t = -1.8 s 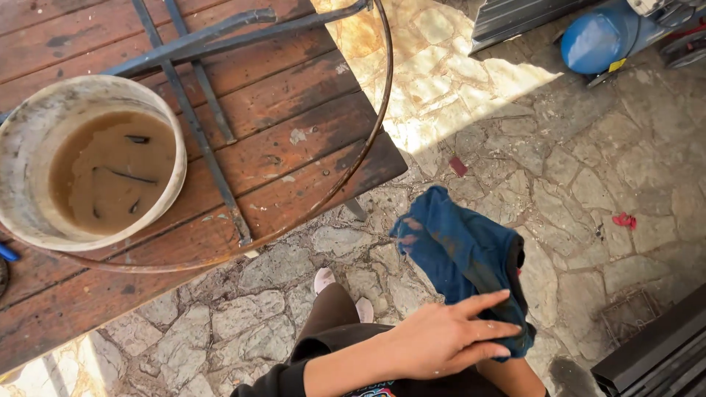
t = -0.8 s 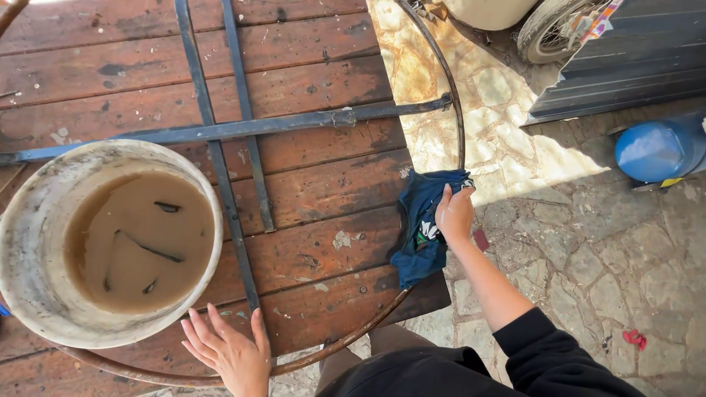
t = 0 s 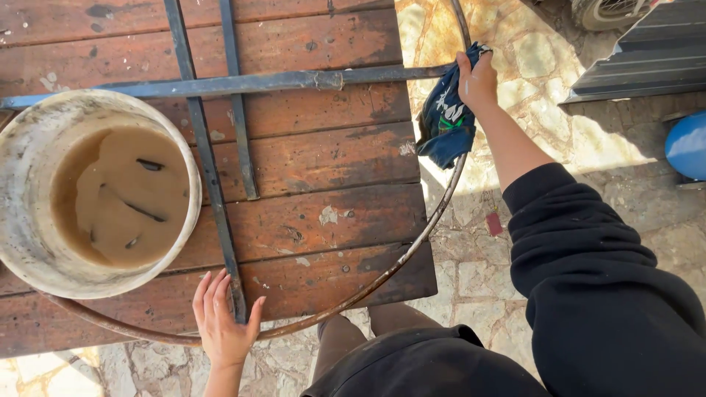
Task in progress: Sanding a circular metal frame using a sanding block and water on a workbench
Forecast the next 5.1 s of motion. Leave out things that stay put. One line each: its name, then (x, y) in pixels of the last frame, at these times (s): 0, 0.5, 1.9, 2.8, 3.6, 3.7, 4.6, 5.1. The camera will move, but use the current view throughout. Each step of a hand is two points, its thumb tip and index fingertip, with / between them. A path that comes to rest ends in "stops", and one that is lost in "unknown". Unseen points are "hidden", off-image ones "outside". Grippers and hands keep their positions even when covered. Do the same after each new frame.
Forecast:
dark blue printed cloth rag: (448, 116) (451, 132) (385, 263) (350, 279) (312, 319) (328, 323) (130, 396) (38, 351)
left hand: (259, 297)/(226, 278) (257, 295)/(220, 279) (262, 307)/(231, 275) (244, 306)/(230, 279) (211, 307)/(213, 281) (207, 308)/(209, 282) outside outside
right hand: (460, 49)/(479, 54) (468, 94)/(475, 106) (377, 260)/(389, 266) (320, 300)/(340, 300) (311, 363)/(323, 355) (347, 365)/(349, 356) outside (25, 336)/(36, 306)

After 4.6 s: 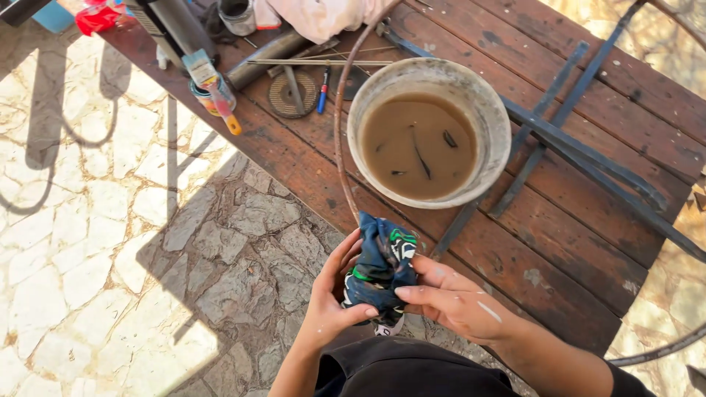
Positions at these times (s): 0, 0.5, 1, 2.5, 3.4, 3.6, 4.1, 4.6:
dark blue printed cloth rag: (378, 268) (308, 184) (299, 148) stops
black sandpaper piece: (420, 154) (420, 154) (434, 165) (472, 133) (671, 351) (646, 336) (623, 363) (497, 331)
left hand: (375, 310)/(358, 233) (287, 184)/(279, 162) (299, 160)/(292, 142) (293, 169)/(296, 160) (420, 259)/(426, 243) (443, 253)/(444, 230) (448, 240)/(438, 216) (445, 236)/(433, 218)
right hand: (399, 288)/(374, 261) (356, 174)/(364, 162) (439, 177)/(446, 174) (464, 132)/(481, 135) (685, 353)/(684, 352) (636, 337)/(663, 331) (570, 357)/(591, 336) (474, 331)/(499, 313)

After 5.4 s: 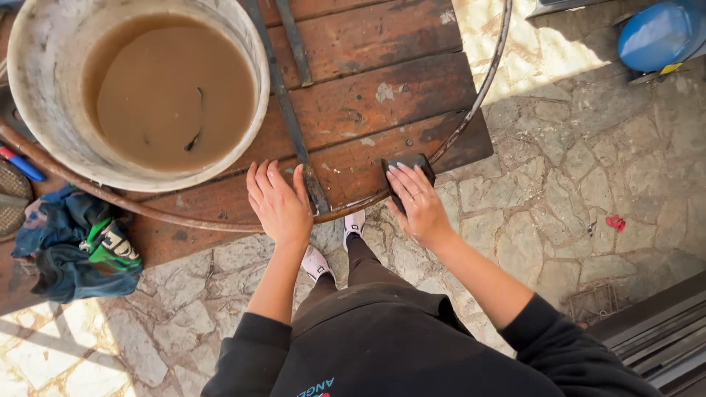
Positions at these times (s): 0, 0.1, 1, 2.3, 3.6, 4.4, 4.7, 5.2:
black sandpaper piece: (408, 175) (433, 149) outside outside outside (491, 6) (489, 29) (475, 90)
right hand: (391, 189)/(394, 165) (408, 172)/(412, 147) outside outside outside outside/(498, 4) (503, 4)/(491, 23) (495, 64)/(484, 66)

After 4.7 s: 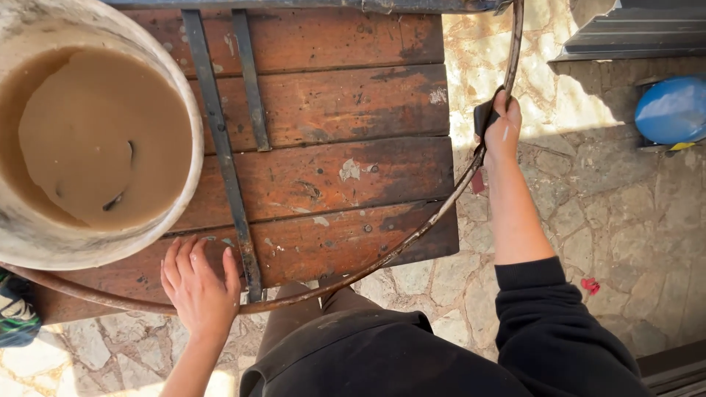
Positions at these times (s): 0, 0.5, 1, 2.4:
black sandpaper piece: (487, 117) (460, 174) (463, 168) (388, 237)
left hand: (228, 253)/(206, 243) (229, 253)/(210, 244) (231, 253)/(213, 244) (234, 265)/(226, 244)
right hand: (505, 99)/(492, 108) (486, 155)/(476, 150) (492, 160)/(458, 165) (418, 223)/(422, 226)

